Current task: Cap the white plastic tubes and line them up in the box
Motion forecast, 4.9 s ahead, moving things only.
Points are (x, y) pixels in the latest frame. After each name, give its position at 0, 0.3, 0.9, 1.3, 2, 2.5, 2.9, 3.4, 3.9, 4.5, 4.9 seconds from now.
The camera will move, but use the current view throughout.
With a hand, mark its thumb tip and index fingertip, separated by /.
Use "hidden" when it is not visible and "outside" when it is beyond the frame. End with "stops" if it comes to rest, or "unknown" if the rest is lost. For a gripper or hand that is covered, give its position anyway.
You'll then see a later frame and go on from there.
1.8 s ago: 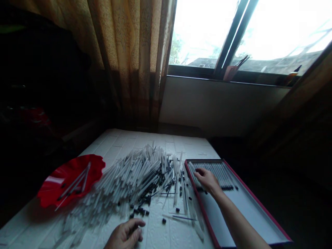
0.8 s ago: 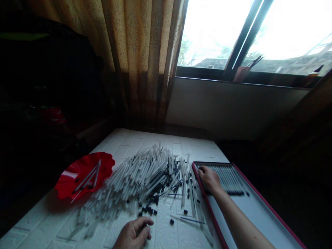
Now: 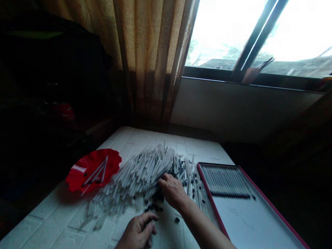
white plastic tube: hidden (159, 181) (181, 221) (184, 215) (182, 217) (185, 219) (192, 216) (185, 226) (167, 225) (166, 227) (164, 226)
thin dark pen refill: hidden hidden hidden (145, 203) (161, 217) (174, 220) hidden hidden hidden hidden hidden
small black end cap: (177, 220) (177, 220) (177, 220) (177, 220) (177, 220) (177, 220) (178, 235) (156, 225) (152, 222) stops
left hand: (159, 222)/(159, 222) (159, 221)/(158, 222) (149, 204)/(152, 203) (139, 208)/(143, 204) (144, 222)/(146, 216) (170, 224)/(170, 212) (172, 238)/(179, 236) (159, 223)/(157, 221) (153, 219)/(151, 220) (152, 224)/(150, 221) (151, 226)/(151, 225)
right hand: (163, 184)/(160, 186) (165, 185)/(160, 187) (183, 225)/(176, 214) (188, 221)/(181, 210) (188, 220)/(181, 210) (189, 222)/(182, 213) (195, 220)/(190, 212) (189, 226)/(181, 221) (170, 228)/(162, 219) stops

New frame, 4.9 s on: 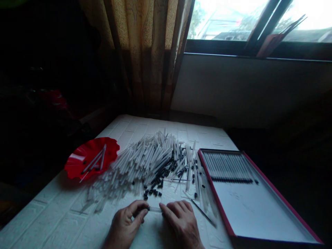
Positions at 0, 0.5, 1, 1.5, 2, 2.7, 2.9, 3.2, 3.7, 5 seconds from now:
white plastic tube: (162, 210) (161, 213) (162, 214) (161, 214) (161, 214) (160, 214) (160, 213) (160, 212) (169, 214) (161, 208)
small black end cap: (148, 208) (149, 212) (149, 213) (148, 212) (148, 213) (148, 212) (148, 212) (149, 209) (185, 206) hidden
left hand: (148, 210)/(149, 209) (148, 213)/(150, 214) (147, 215)/(149, 213) (147, 215)/(148, 213) (148, 214)/(148, 213) (147, 214)/(149, 213) (147, 215)/(149, 213) (148, 216)/(149, 205) (157, 230)/(162, 219) (96, 208)/(98, 205)
right hand: (166, 213)/(159, 205) (165, 216)/(163, 213) (166, 217)/(163, 213) (165, 217)/(164, 213) (165, 218)/(164, 214) (165, 215)/(162, 213) (163, 218)/(160, 211) (166, 214)/(162, 208) (170, 216)/(166, 214) (171, 215)/(164, 212)

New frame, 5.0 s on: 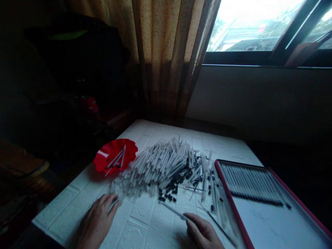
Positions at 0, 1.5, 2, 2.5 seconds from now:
white plastic tube: (176, 212) (178, 225) (180, 228) (177, 229)
translucent pen cap: (113, 204) (161, 217) (165, 220) (165, 221)
left hand: (117, 201)/(118, 198) (160, 219)/(166, 217) (165, 221)/(169, 225) (164, 220)/(167, 227)
right hand: (187, 220)/(178, 218) (191, 235)/(188, 240) unknown

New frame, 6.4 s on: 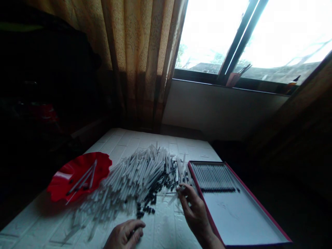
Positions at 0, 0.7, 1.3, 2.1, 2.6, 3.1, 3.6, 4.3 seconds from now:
white plastic tube: (181, 190) (173, 219) (173, 220) (164, 218) (162, 225) (156, 233) (157, 240) (171, 226)
thin dark pen refill: hidden hidden (162, 181) (144, 206) (139, 210) (143, 222) hidden hidden
left hand: (140, 230)/(145, 228) (164, 195)/(163, 195) (160, 190)/(162, 192) (123, 203)/(129, 200) (115, 204)/(125, 200) (127, 212)/(134, 214) (141, 245)/(156, 225) (150, 210)/(155, 211)
right hand: (180, 193)/(179, 185) (176, 207)/(174, 203) (176, 208)/(173, 204) (165, 225)/(157, 213) (165, 228)/(156, 218) (158, 233)/(148, 227) (156, 241)/(152, 239) (175, 211)/(175, 197)

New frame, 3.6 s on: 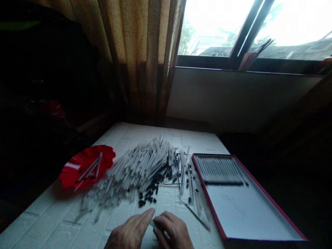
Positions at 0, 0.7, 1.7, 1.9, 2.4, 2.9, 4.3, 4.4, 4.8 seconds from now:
white plastic tube: (157, 227) (171, 215) (153, 221) (151, 223) (152, 224) (152, 223) stops
small black end cap: hidden (154, 192) (143, 218) (142, 221) stops
left hand: (140, 231)/(154, 214) (152, 200)/(156, 201) (144, 217)/(145, 214) (140, 221)/(145, 220) (138, 226)/(145, 224) (139, 225)/(143, 224) (139, 224)/(140, 225) stops
right hand: (155, 228)/(152, 225) (175, 201)/(177, 188) (157, 226)/(146, 219) (156, 228)/(144, 222) (159, 228)/(152, 227) (158, 227)/(150, 225) (157, 225)/(152, 224) (159, 229)/(151, 218) (159, 225)/(154, 222)

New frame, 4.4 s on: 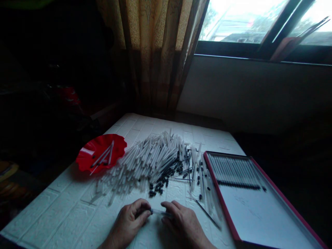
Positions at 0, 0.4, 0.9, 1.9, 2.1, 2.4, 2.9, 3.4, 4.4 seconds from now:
white plastic tube: (163, 213) (162, 211) (163, 211) (160, 213) (159, 213) (158, 213) (157, 214) (155, 216) (156, 217)
small black end cap: (151, 212) (150, 210) (150, 209) stops
left hand: (150, 213)/(151, 213) (150, 212)/(150, 213) (151, 211)/(149, 211) (148, 213)/(148, 213) (148, 212)/(150, 203) (146, 208)/(147, 214) (145, 207)/(147, 212) (145, 209)/(149, 204) (145, 208)/(149, 210)
right hand: (168, 219)/(161, 208) (169, 216)/(164, 212) (170, 213)/(165, 212) (168, 219)/(163, 219) (167, 218)/(161, 218) (166, 219)/(160, 218) (163, 217)/(160, 220) (162, 221)/(159, 225) (163, 221)/(161, 226)

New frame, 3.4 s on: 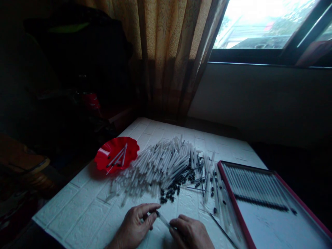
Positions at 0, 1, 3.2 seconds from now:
left hand: (158, 214)/(161, 209) (157, 214)/(161, 215) (165, 214)/(167, 213)

